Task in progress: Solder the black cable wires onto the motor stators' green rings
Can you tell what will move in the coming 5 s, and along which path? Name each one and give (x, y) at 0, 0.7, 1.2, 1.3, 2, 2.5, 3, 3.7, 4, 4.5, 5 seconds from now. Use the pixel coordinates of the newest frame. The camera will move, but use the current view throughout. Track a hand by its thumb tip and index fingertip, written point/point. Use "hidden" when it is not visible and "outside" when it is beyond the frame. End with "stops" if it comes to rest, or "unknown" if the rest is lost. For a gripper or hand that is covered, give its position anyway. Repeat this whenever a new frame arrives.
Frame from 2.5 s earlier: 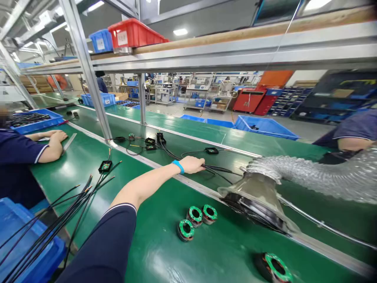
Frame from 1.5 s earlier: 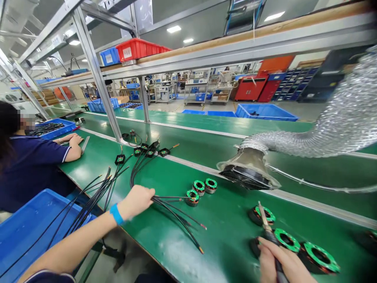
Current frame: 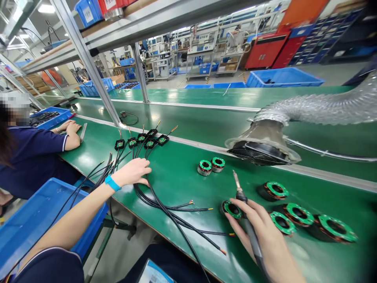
soldering iron: (249, 228) (256, 228) (257, 228) (256, 224) (261, 230) (248, 223) (248, 213) (249, 226) (247, 237) (264, 238) (238, 222)
bunch of black cables with square housings: (141, 179) (147, 190) (144, 187) (145, 190) (143, 177) stops
motor stator with green ring: (232, 210) (235, 212) (235, 212) (234, 210) (240, 219) (224, 207) (225, 204) (221, 201) (223, 201) (223, 201) (223, 206)
black cable with square housing: hidden hidden hidden hidden (151, 201) (147, 196) (152, 182) (148, 185) (148, 183) (158, 181) (153, 179)
left hand: (148, 183)/(146, 174) (186, 228)/(177, 211) (178, 210)/(169, 193) (190, 220)/(189, 200) (201, 218)/(195, 206) (213, 193)/(215, 197) (223, 199)/(220, 204) (222, 211)/(216, 214) (221, 222)/(222, 226) (224, 225)/(221, 226) (216, 193)/(209, 198)
right hand: (231, 214)/(230, 200) (236, 217)/(237, 203) (236, 215)/(240, 202) (235, 214)/(239, 202) (238, 225)/(243, 210) (227, 212)/(230, 201) (224, 197)/(232, 188) (227, 208)/(233, 200) (231, 222)/(226, 211) (235, 217)/(241, 214) (219, 210)/(221, 196)

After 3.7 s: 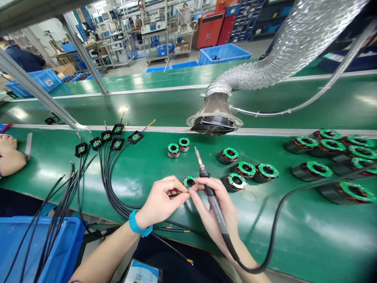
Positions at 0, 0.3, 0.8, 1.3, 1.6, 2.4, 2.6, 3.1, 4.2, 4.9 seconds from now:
soldering iron: (212, 200) (212, 211) (224, 208) (205, 198) (207, 198) (271, 247) (269, 247) (274, 260) (284, 247) (275, 247)
black cable with square housing: (115, 194) (115, 192) (121, 188) (118, 185) (122, 185) (128, 184) (128, 185) (129, 185) (132, 183) (134, 180)
left hand: (190, 194)/(187, 198) (191, 204)/(194, 207) (193, 208)/(191, 210) (183, 179)/(180, 184) (191, 186)/(186, 190) (194, 188)/(192, 191) (194, 187)/(192, 191) (193, 188)/(193, 191) (194, 187)/(192, 191) (196, 187)/(192, 192)
right hand: (194, 189)/(196, 181) (199, 201)/(193, 193) (201, 196)/(204, 192) (190, 192)/(188, 179) (189, 193)/(192, 179) (235, 214)/(224, 213) (241, 217)/(227, 215) (242, 227)/(231, 221) (245, 212)/(233, 211) (235, 210)/(223, 211)

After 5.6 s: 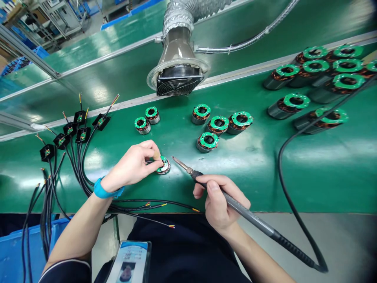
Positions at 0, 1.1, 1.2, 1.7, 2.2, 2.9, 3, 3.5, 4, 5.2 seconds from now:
soldering iron: (239, 208) (218, 158) (218, 162) (211, 173) (209, 172) (213, 159) (218, 161) (212, 183) (211, 197) (199, 176)
bunch of black cables with square housings: (81, 179) (81, 179) (81, 179) (92, 201) (91, 196) (82, 180) stops
motor stator with green ring: (163, 165) (111, 80) (112, 82) (71, 100) stops
motor stator with green ring: (207, 142) (205, 145) (205, 146) (196, 158) (195, 158) (199, 152) (203, 152) (188, 162) (189, 164) (183, 170)
black cable with square housing: (87, 179) (131, 128) (130, 130) (126, 92) stops
black cable with square housing: hidden hidden hidden hidden hidden (122, 178) (119, 179) (95, 187) (92, 189) (95, 191)
left hand: (164, 163)/(160, 170) (118, 84)/(116, 85) (116, 86)/(114, 87) (77, 179)/(88, 175) (78, 149)/(80, 143) (213, 217)/(212, 216) (212, 207)/(213, 211) (187, 172)/(183, 176) (186, 173)/(181, 176) (177, 168)/(177, 170)
right hand: (208, 182)/(196, 180) (200, 152)/(204, 134) (199, 153)/(204, 134) (190, 165)/(195, 144) (187, 164)/(194, 144) (198, 156)/(197, 142) (202, 156)/(201, 142) (189, 173)/(193, 162) (189, 177)/(197, 181) (176, 177)/(182, 159)

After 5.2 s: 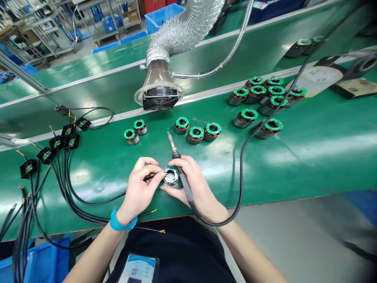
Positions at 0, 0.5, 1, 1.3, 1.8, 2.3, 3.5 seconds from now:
soldering iron: (184, 179) (214, 193) (240, 220) (232, 228) (244, 219) (244, 206) (244, 203)
black cable with square housing: (85, 200) (87, 198) (89, 197) (89, 196) (90, 196) (92, 194) (94, 194)
left hand: (164, 174)/(165, 176) (167, 177)/(168, 181) (168, 178)/(169, 183) (168, 179)/(169, 181) (168, 179)/(169, 182) stops
right hand: (165, 183)/(168, 165) (190, 180)/(189, 173) (213, 198)/(202, 202) (210, 206)/(199, 208) (218, 196)/(205, 200) (216, 187)/(205, 194) (219, 183)/(206, 190)

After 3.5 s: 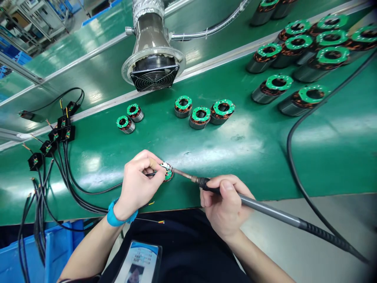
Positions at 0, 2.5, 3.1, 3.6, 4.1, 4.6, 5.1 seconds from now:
soldering iron: (253, 204) (182, 159) (189, 157) (176, 164) (170, 173) (167, 178) (217, 213)
motor stator with green ring: (200, 117) (172, 150) (176, 150) (164, 157) (153, 169) (158, 172) (155, 178)
black cable with square housing: (84, 191) (62, 134) stops
black cable with square housing: hidden hidden (90, 175) (79, 174) (71, 176) (75, 175) (84, 173)
right hand: (222, 179)/(206, 186) (174, 154)/(166, 144) (176, 155)/(172, 142) (165, 163)/(158, 149) (153, 170)/(150, 155) (151, 177)/(152, 157) (200, 186)/(185, 187)

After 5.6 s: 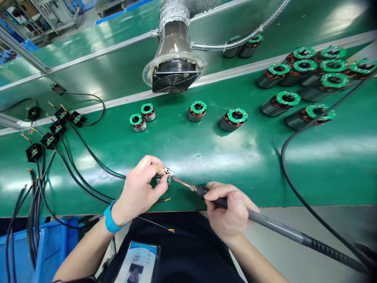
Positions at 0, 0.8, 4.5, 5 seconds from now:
motor stator with green ring: hidden hidden (140, 94) (135, 129)
black cable with square housing: (99, 162) (99, 162) (63, 181) (63, 181)
left hand: (163, 176)/(165, 180) (163, 175)/(163, 179) (146, 101)/(138, 94) (144, 150)/(138, 143)

